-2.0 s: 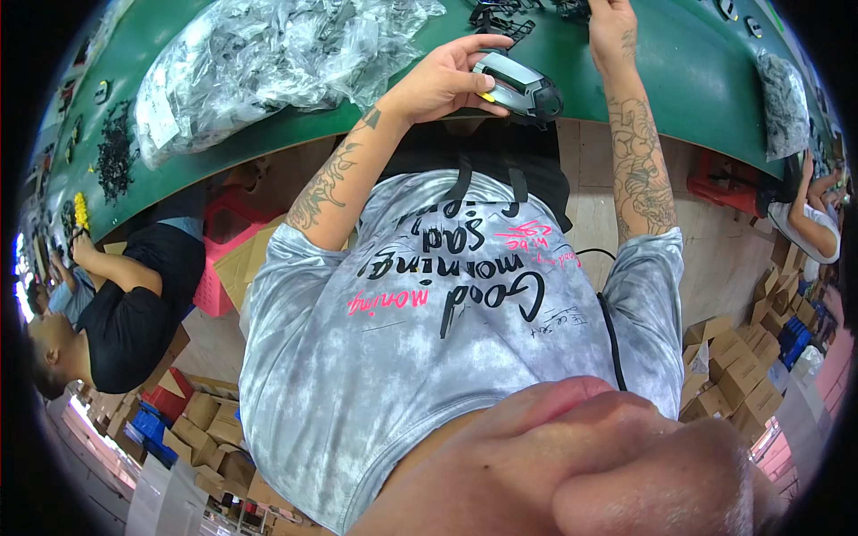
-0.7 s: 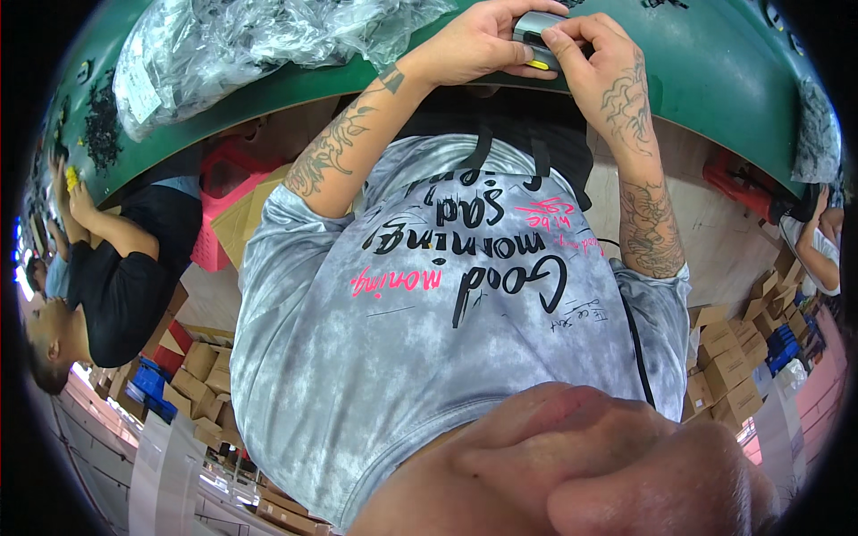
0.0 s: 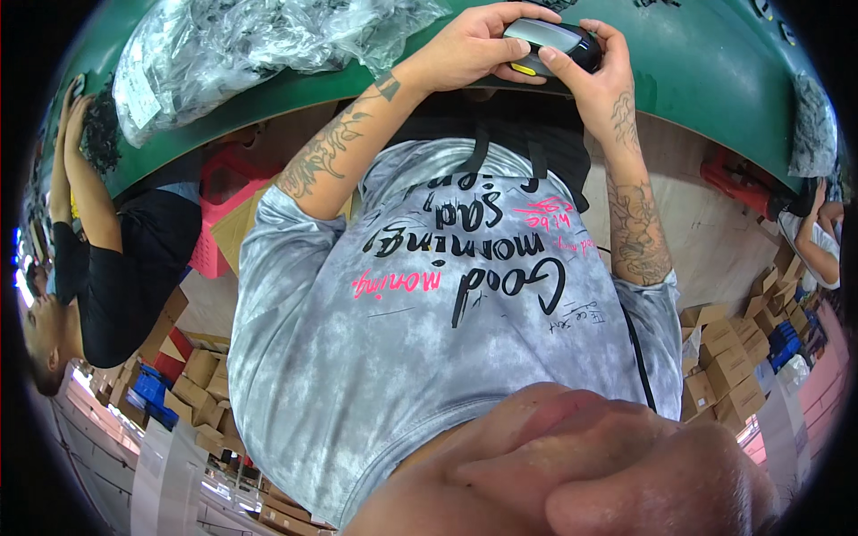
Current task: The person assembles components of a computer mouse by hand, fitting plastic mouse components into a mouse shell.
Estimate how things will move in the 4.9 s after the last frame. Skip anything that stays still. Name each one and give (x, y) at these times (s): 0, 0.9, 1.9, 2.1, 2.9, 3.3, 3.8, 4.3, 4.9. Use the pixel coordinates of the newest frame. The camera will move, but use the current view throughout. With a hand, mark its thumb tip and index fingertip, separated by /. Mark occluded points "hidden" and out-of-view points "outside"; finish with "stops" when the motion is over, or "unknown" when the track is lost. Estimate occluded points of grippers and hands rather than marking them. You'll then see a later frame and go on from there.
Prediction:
grey and black mouse shell with yellow button: hidden hidden hidden hidden (528, 84) (568, 28) (567, 27) (562, 32) (579, 55)
black plastic mouse trim piece: hidden hidden hidden hidden (548, 8) (655, 31) (573, 32) (570, 36) hidden
left hand: (526, 47)/(552, 20) (516, 24)/(539, 7) unknown
right hand: (544, 55)/(583, 24) (552, 55)/(579, 10) (602, 35)/(605, 31) (601, 36)/(603, 33) (544, 16)/outside (676, 39)/(665, 25) (585, 30)/(593, 38) (571, 27)/(600, 15) (598, 32)/(613, 16)

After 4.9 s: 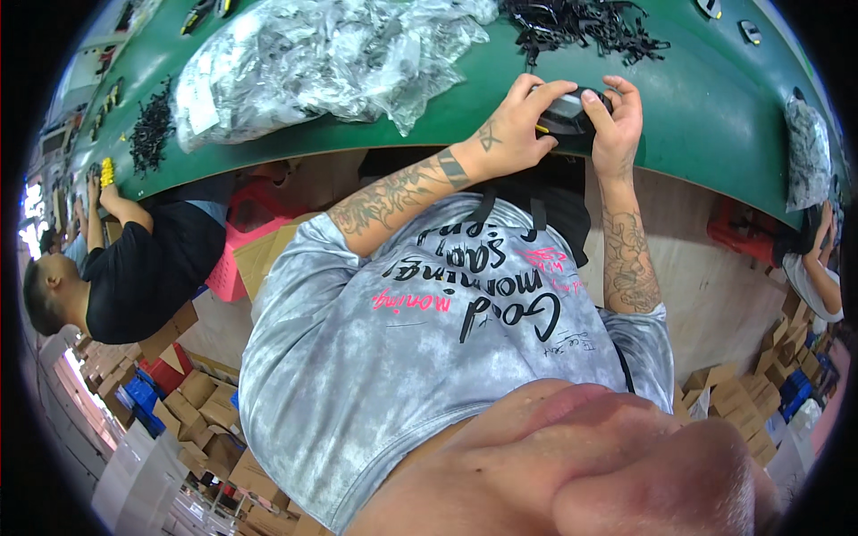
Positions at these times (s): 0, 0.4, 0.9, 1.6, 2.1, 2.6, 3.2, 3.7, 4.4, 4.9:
grey and black mouse shell with yellow button: hidden hidden hidden (479, 138) (558, 94) (557, 89) (562, 94) (560, 90) hidden hidden
black plastic mouse trim piece: hidden hidden hidden (531, 47) (638, 86) (561, 86) (569, 97) hidden hidden hidden
left hand: (551, 140)/(571, 88) outside outside (454, 148)/(474, 105) (537, 96)/(550, 59) (538, 98)/(552, 57) (540, 94)/(552, 68) (539, 80)/(556, 63) outside outside
right hand: (589, 91)/(603, 76) (624, 85)/(627, 76) (612, 92)/(616, 91) (530, 58)/(544, 32) (648, 82)/(644, 66) (573, 89)/(577, 88) (556, 98)/(583, 74) (577, 111)/(605, 78) (612, 91)/(620, 84) (605, 93)/(605, 92)

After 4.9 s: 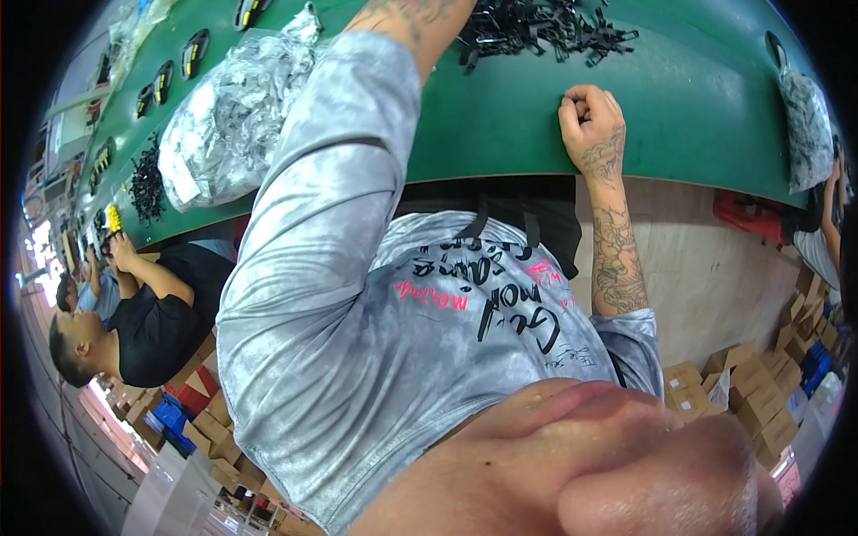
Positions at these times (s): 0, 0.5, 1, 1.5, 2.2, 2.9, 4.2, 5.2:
grey and black mouse shell with yellow button: hidden hidden (482, 134) (508, 114) (502, 103) (501, 110) hidden hidden
black plastic mouse trim piece: hidden hidden hidden (544, 39) (507, 109) (510, 111) hidden hidden
left hand: outside outside (466, 138)/(475, 109) (477, 112)/(495, 87) (471, 115)/(490, 73) (474, 120)/(488, 84) outside (431, 33)/outside
right hand: (570, 101)/(570, 100) (569, 100)/(570, 98) (470, 57)/(477, 32) (521, 6)/(528, 17) (528, 118)/(526, 106) (507, 94)/(547, 72) (593, 94)/(600, 89) (562, 95)/(569, 86)

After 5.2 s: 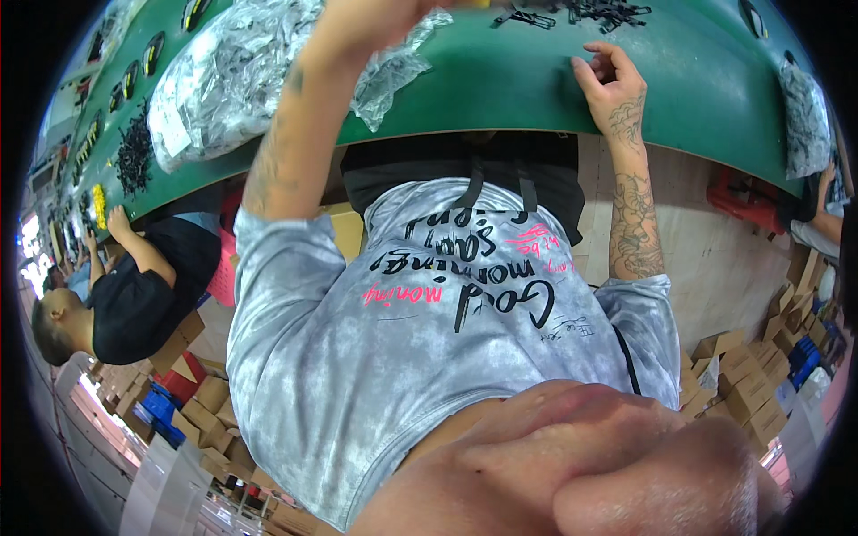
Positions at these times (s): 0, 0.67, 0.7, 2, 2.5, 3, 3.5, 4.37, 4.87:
grey and black mouse shell with yellow button: hidden (524, 59) (528, 58) (530, 53) (534, 59) (525, 52) (550, 64) hidden hidden
black plastic mouse trim piece: hidden (594, 20) (602, 24) (536, 54) (543, 62) hidden hidden hidden hidden
left hand: outside (496, 58)/(514, 31) (500, 58)/(516, 29) (507, 63)/(522, 26) (509, 60)/(522, 31) (502, 48)/(518, 29) (526, 81)/(537, 26) outside outside
right hand: (581, 59)/(588, 52) (588, 38)/(587, 23) (594, 44)/(593, 28) (549, 63)/(557, 39) (532, 62)/(567, 39) (539, 67)/(553, 35) (583, 51)/(578, 38) (590, 58)/(593, 58) (585, 53)/(589, 50)

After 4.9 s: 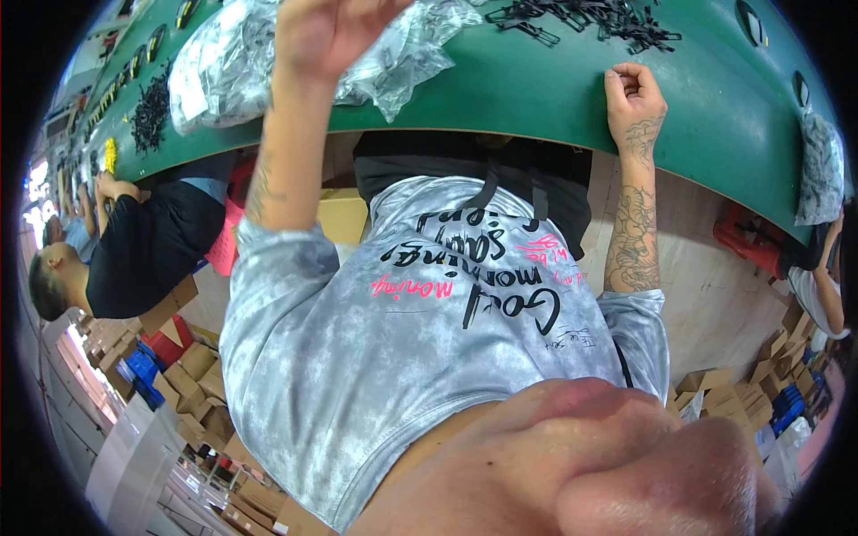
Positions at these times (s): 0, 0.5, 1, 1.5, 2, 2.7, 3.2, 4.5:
grey and black mouse shell with yellow button: hidden (497, 51) (549, 58) (536, 56) (543, 54) (543, 56) (548, 62) (556, 61)
black plastic mouse trim piece: hidden hidden (638, 51) (552, 54) (548, 56) (552, 56) (554, 64) (559, 61)
left hand: outside (437, 48)/(478, 26) (524, 50)/(538, 23) (539, 75)/(547, 32) (526, 72)/(542, 21) (529, 59)/(540, 26) (522, 58)/(538, 32) (533, 69)/(550, 30)
right hand: (610, 71)/(614, 69) (510, 21)/(526, 9) (638, 40)/(631, 38) (558, 54)/(561, 34) (570, 57)/(592, 41) (563, 63)/(591, 58) (548, 67)/(575, 36) (567, 63)/(583, 35)

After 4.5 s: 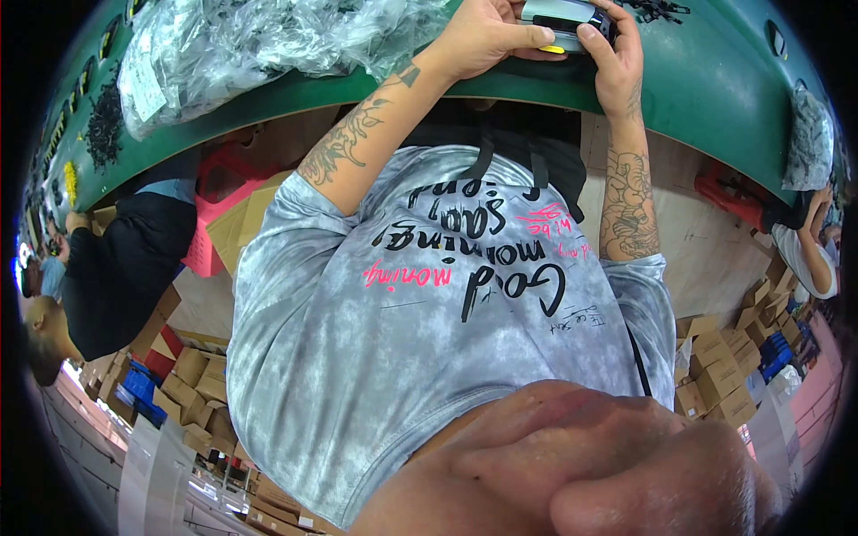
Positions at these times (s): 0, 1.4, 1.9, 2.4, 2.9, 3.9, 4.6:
black plastic mouse trim piece: (568, 25) (559, 22) (558, 26) (560, 22) (560, 33) (580, 47) (572, 23)
left hand: (546, 34)/outside (533, 30)/outside (534, 36)/outside (536, 38)/(557, 10) (540, 41)/(559, 14) (541, 30)/outside (548, 33)/outside
right hand: (578, 28)/outside (559, 27)/(589, 30) (562, 35)/(586, 34) (572, 22)/(597, 11) (571, 37)/(597, 37) (600, 50)/(606, 45) (584, 33)/(601, 6)

